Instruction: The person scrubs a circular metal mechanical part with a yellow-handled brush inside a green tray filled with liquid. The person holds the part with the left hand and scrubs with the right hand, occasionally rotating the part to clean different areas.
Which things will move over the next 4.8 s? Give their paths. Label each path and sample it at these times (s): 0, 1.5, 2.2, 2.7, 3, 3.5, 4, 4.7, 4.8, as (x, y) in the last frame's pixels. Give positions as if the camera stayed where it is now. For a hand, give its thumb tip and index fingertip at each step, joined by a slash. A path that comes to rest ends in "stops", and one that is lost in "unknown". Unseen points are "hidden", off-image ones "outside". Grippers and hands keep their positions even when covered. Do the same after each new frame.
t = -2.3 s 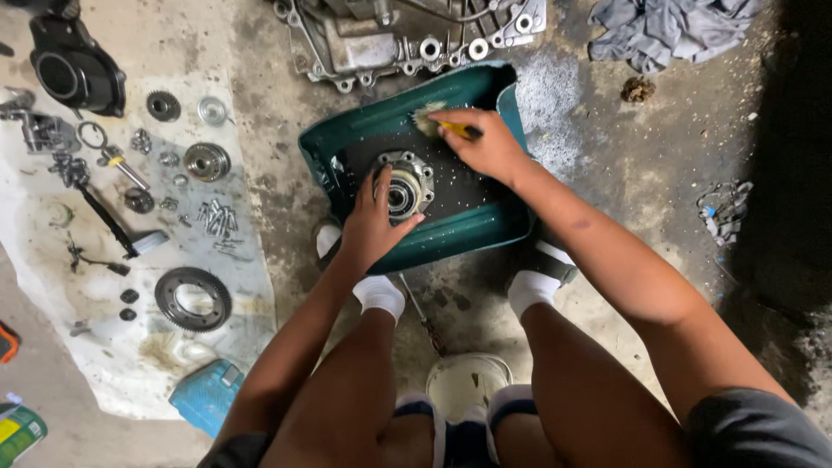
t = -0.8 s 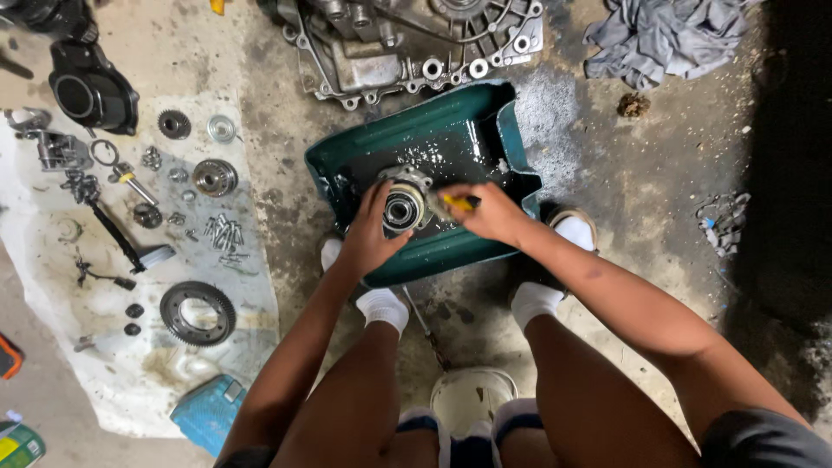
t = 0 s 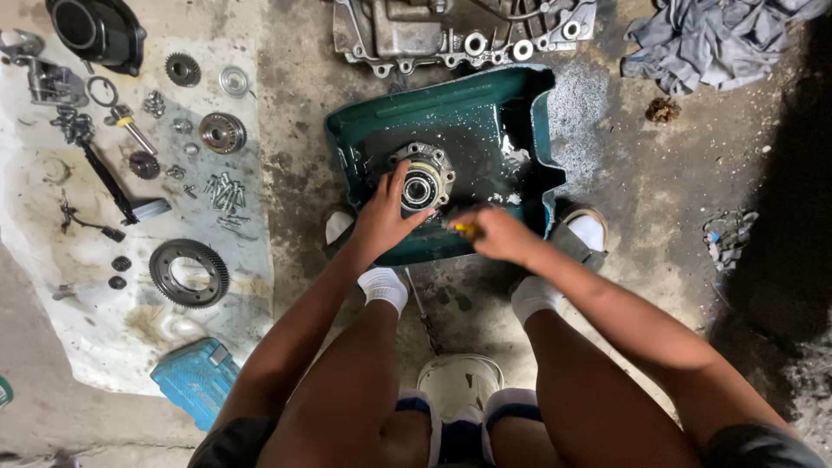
yellow-handled brush: (463, 226) (469, 186) (465, 226) (474, 182) (461, 169) (465, 158) (479, 221) (475, 195) (472, 187)
right hand: (474, 240)/(454, 222) (462, 203)/(457, 191) (474, 238)/(462, 221) (464, 187)/(462, 173) (455, 181)/(450, 164) (456, 181)/(453, 172) (481, 232)/(481, 224) (465, 196)/(464, 190) (461, 201)/(460, 193)

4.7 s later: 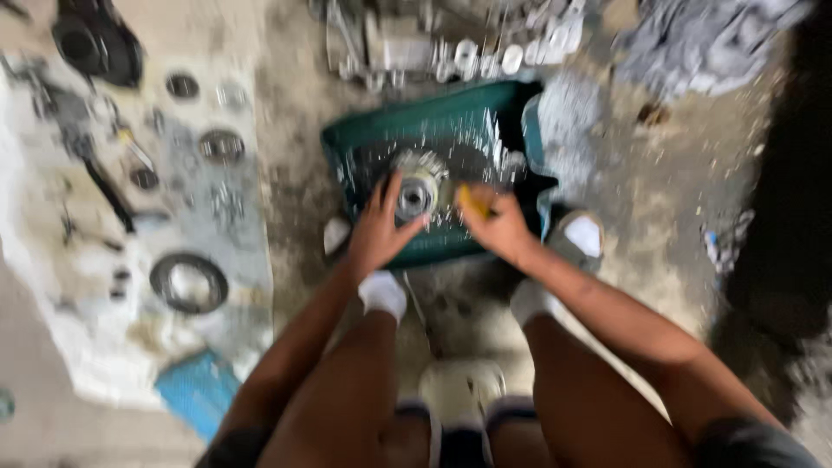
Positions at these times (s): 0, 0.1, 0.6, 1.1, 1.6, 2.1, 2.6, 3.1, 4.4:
round metal bearing housing: (416, 190) (413, 188) (414, 189) (416, 186) (389, 163) (359, 168) (398, 176) (423, 196) (427, 196)
yellow-handled brush: (469, 200) (466, 192) (478, 184) (464, 225) (459, 196) (414, 188) (472, 222) (466, 201) (474, 190)
left hand: (426, 220)/(395, 169) (424, 218)/(395, 169) (426, 220)/(396, 169) (429, 218)/(414, 164) (399, 171)/(362, 143) (375, 178)/(327, 147) (412, 203)/(376, 153) (446, 226)/(419, 171) (446, 223)/(412, 170)
right hand: (460, 202)/(458, 195) (456, 207)/(455, 199) (466, 188)/(471, 185) (478, 238)/(447, 215) (457, 206)/(446, 182) (427, 217)/(405, 193) (486, 234)/(468, 223) (460, 202)/(456, 185) (469, 190)/(463, 181)

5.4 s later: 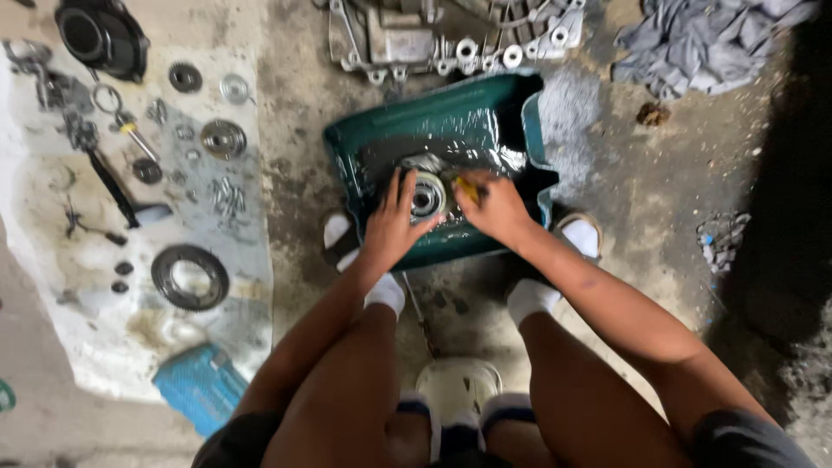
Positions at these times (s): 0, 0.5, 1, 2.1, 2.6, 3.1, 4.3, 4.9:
yellow-handled brush: (464, 187) (460, 164) (454, 168) (458, 184) (453, 180) (455, 164) (493, 194) (456, 182)
right hand: (458, 190)/(456, 182) (455, 179)/(458, 179) (451, 180)/(448, 166) (452, 184)/(451, 169) (455, 185)/(458, 183) (442, 168)/(452, 166) (482, 202)/(474, 192) (453, 184)/(447, 171)

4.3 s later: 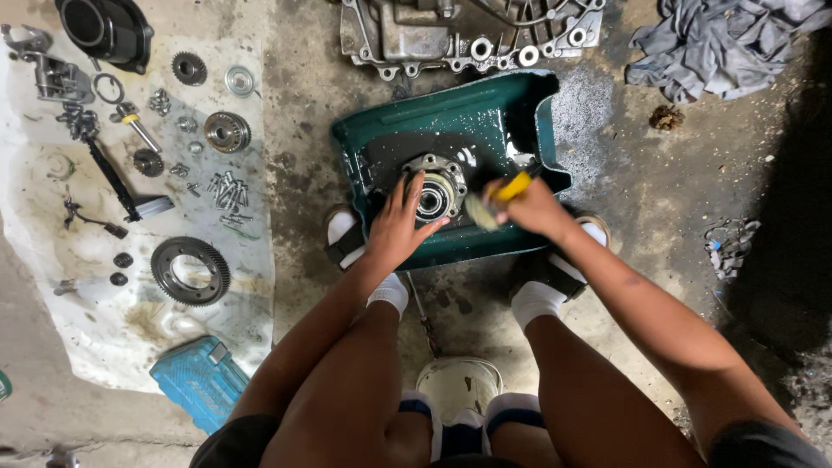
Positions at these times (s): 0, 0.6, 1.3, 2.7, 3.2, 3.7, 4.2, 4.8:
yellow-handled brush: (502, 195) (466, 182) (461, 155) (492, 188) (491, 188) (491, 188) (491, 190) (486, 184)
left hand: (446, 223)/(419, 172) (444, 224)/(419, 173) (446, 222)/(416, 172) (443, 222)/(419, 178) (443, 222)/(418, 177) (442, 222)/(421, 178) (442, 222)/(422, 178) (434, 206)/(401, 210)
right hand: (491, 203)/(483, 192) (462, 184)/(456, 170) (456, 168)/(458, 165) (496, 203)/(488, 178) (495, 203)/(488, 178) (496, 205)/(489, 182) (495, 205)/(488, 179) (497, 211)/(473, 171)

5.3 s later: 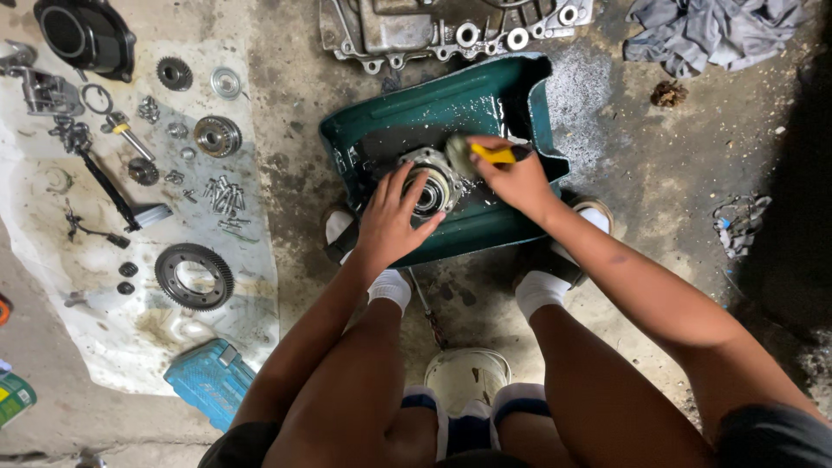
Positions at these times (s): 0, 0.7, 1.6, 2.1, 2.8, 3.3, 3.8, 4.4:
yellow-handled brush: (485, 155) (467, 160) (472, 196) (475, 162) (492, 183) (473, 177) (469, 173) (479, 196)
left hand: (440, 215)/(424, 172) (441, 218)/(421, 168) (440, 224)/(414, 170) (441, 218)/(419, 167) (444, 215)/(418, 165) (443, 213)/(402, 180) (439, 216)/(416, 166) (430, 220)/(403, 178)
right hand: (474, 161)/(468, 145) (462, 174)/(456, 152) (463, 201)/(459, 185) (469, 170)/(463, 154) (475, 187)/(470, 172) (463, 188)/(460, 170) (465, 191)/(459, 168) (472, 204)/(468, 187)

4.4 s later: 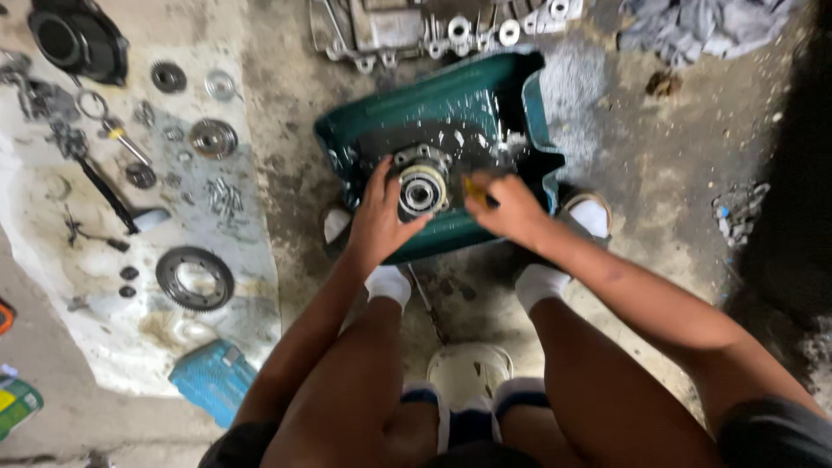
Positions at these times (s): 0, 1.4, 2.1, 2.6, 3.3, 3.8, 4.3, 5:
yellow-handled brush: (476, 191) (464, 188) (479, 199) (469, 197) (470, 194) (467, 214) (482, 163) (480, 202)
left hand: (427, 216)/(399, 175) (437, 226)/(408, 161) (441, 186)/(405, 174) (445, 207)/(407, 167) (438, 219)/(413, 170) (437, 221)/(419, 169) (437, 221)/(414, 167) (434, 222)/(420, 172)
right hand: (468, 200)/(465, 182) (463, 208)/(461, 185) (474, 208)/(476, 187) (465, 204)/(458, 185) (460, 200)/(461, 180) (463, 221)/(460, 205) (473, 179)/(474, 158) (489, 224)/(483, 215)

